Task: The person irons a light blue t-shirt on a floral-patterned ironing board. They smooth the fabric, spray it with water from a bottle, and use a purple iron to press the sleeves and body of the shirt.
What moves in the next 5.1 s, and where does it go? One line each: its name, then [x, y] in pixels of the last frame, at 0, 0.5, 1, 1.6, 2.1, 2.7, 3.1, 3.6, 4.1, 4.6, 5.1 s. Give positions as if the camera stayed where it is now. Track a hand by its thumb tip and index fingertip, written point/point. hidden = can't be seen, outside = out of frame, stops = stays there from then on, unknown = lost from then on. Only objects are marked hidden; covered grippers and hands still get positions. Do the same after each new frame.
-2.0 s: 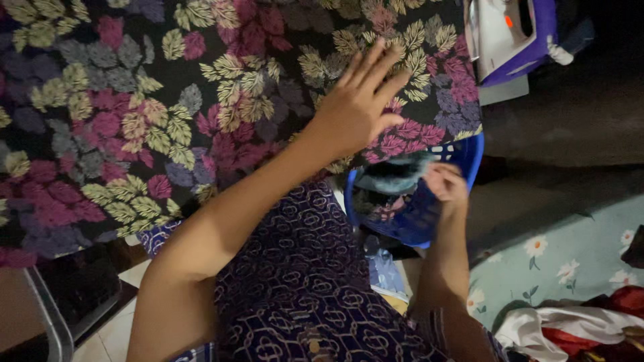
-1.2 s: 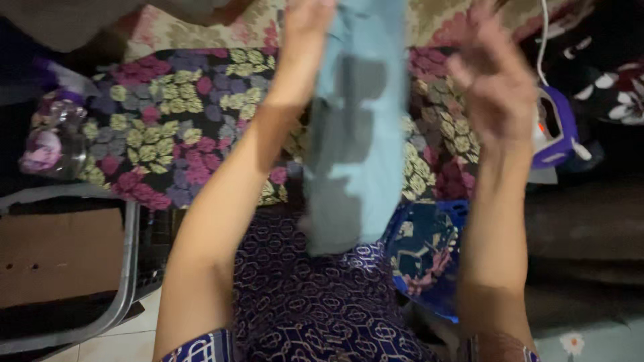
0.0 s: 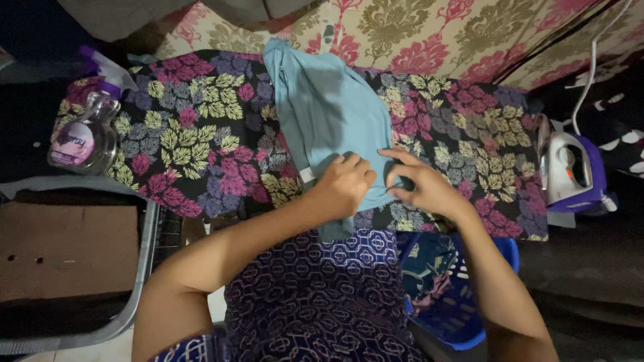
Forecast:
light blue long-sleeved shirt: [332, 126] [333, 122] [333, 124] [318, 102] [378, 135] [408, 67] [396, 10] [391, 99] [422, 99] [435, 85] [447, 108]
left hand: [363, 193]/[367, 183] [369, 183]/[373, 174] [360, 194]/[368, 186] [381, 101]/[385, 110] [418, 45]/[424, 50] [394, 63]/outside outside outside [412, 37]/[412, 8] [440, 53]/[457, 2] [474, 43]/[480, 10]
right hand: [392, 197]/[393, 188] [388, 199]/[388, 185] [393, 205]/[390, 190] [444, 115]/[445, 110] [394, 90]/[397, 66] [472, 1]/outside [576, 45]/outside [417, 52]/[425, 12] outside [536, 23]/outside [557, 36]/outside

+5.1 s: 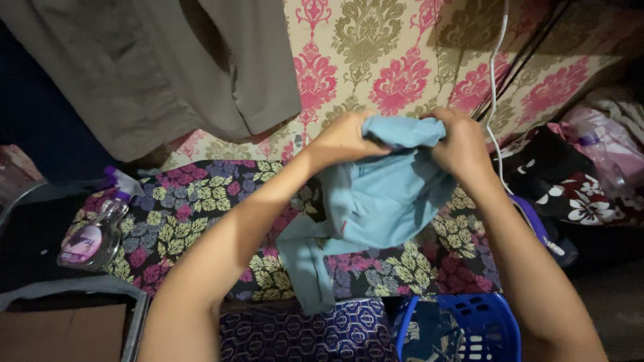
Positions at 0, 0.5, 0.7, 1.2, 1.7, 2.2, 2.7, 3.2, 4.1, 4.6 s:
light blue long-sleeved shirt: [380, 191] [378, 182] [353, 196] [353, 196] [358, 193] [396, 178] [405, 176] [393, 176] [383, 187] [383, 192]
left hand: [381, 149]/[380, 132] [371, 126]/[380, 121] [383, 133]/[386, 125] [348, 161]/[360, 132] [342, 180]/[352, 156] [373, 185]/[372, 172] [387, 191]/[386, 178] [387, 173]/[388, 162] [377, 175]/[377, 160] [378, 180]/[381, 170]
right hand: [431, 139]/[427, 117] [442, 137]/[432, 101] [390, 162]/[376, 156] [361, 159]/[356, 155] [343, 186]/[339, 179] [399, 153]/[396, 145] [403, 152]/[402, 144] [382, 153]/[380, 143] [374, 170]/[375, 158] [369, 173]/[369, 159]

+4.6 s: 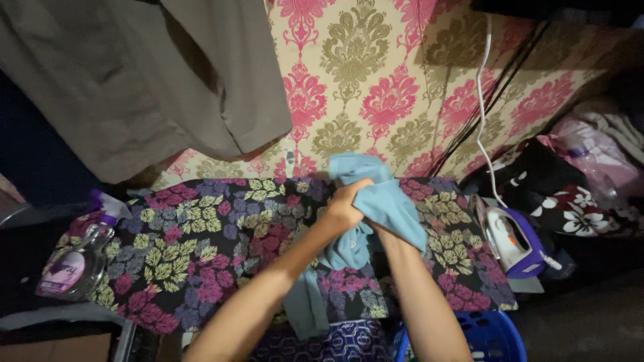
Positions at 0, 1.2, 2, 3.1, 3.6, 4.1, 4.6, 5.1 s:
light blue long-sleeved shirt: [377, 209] [316, 182] [343, 193] [340, 198] [342, 196] [362, 178] [362, 182] [368, 201]
left hand: [372, 198]/[374, 188] [276, 138]/[275, 130] [299, 154]/[305, 132] [325, 151]/[334, 144] [333, 167]/[333, 153] [352, 178]/[357, 158] [329, 183]/[340, 161] [340, 194]/[347, 175]
right hand: [364, 190]/[363, 175] [578, 183]/[600, 147] [378, 149]/[372, 133] [372, 157]/[372, 122] [386, 161]/[380, 122] [359, 160]/[357, 152] [355, 163]/[354, 155] [345, 188]/[343, 179]

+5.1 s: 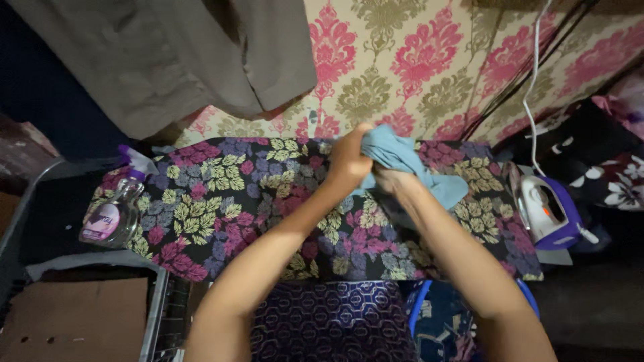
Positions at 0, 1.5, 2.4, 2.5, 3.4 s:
light blue long-sleeved shirt: [394, 159] [406, 162] [411, 178] [406, 175] [318, 103]
left hand: [366, 150]/[374, 130] [391, 164]/[392, 143] [394, 182]/[406, 159] [376, 170]/[383, 153] [235, 24]/[241, 35]
right hand: [370, 144]/[368, 134] [383, 153]/[383, 141] [371, 162]/[372, 149] [369, 164]/[370, 151] [552, 116]/[560, 94]

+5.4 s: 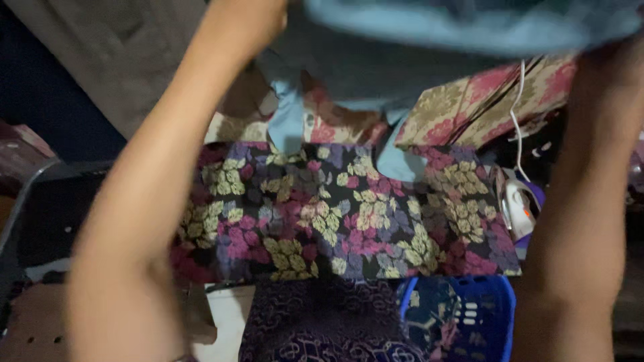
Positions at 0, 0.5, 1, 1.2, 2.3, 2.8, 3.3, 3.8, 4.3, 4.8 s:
light blue long-sleeved shirt: [402, 45] [261, 206] [242, 212] [240, 209] [252, 203] stops
clear spray bottle with purple nozzle: [107, 210] [107, 210] [107, 210] [107, 210] [107, 210] [107, 210] [107, 210] [87, 199] [282, 165] [459, 241]
left hand: [290, 27]/[284, 25] [193, 197]/[192, 192] [314, 175]/[314, 158] [298, 131]/[294, 125] [329, 210]/[338, 198] [345, 173]/[339, 146] [239, 148]/[232, 132] [123, 191]/[72, 160] [289, 184]/[248, 137] [357, 218]/[354, 179]
right hand: outside [343, 211]/[332, 203] [404, 181]/[413, 163] [459, 187]/[468, 170] [484, 219]/[485, 204] [430, 199]/[442, 181] [326, 197]/[327, 174] [257, 210]/[246, 186] [291, 190]/[289, 169] [474, 219]/[472, 199]

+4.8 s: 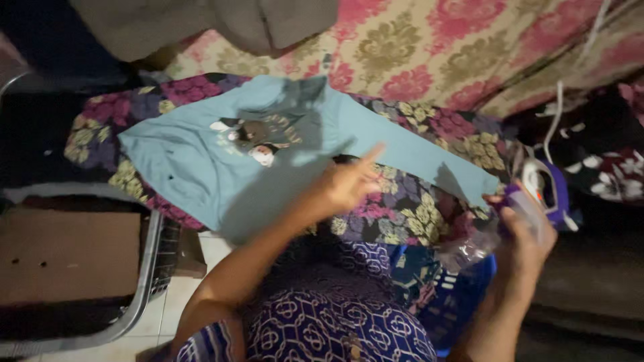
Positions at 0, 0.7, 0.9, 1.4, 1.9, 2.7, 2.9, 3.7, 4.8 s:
clear spray bottle with purple nozzle: [488, 231] [376, 219] [367, 226] [225, 150] [81, 117] [108, 133] stops
purple and white iron: [543, 191] [543, 191] [543, 191] [543, 191] [543, 191] [543, 191] [543, 191] [560, 192] [493, 182]
left hand: [376, 189]/[381, 145] [147, 111]/[138, 88] [108, 122]/[103, 99] [231, 167]/[220, 132] [90, 121]/[71, 96] [249, 87]/[224, 52] [359, 132]/[359, 110] [384, 141]/[382, 110] [362, 113]/[360, 110]
right hand: [510, 211]/[510, 187] [367, 201]/[356, 171] [346, 203]/[333, 175] [227, 72]/[205, 68] [166, 109]/[159, 99] [353, 124]/[345, 111] [431, 155]/[429, 144] [564, 187]/[585, 179] [507, 183]/[516, 169]

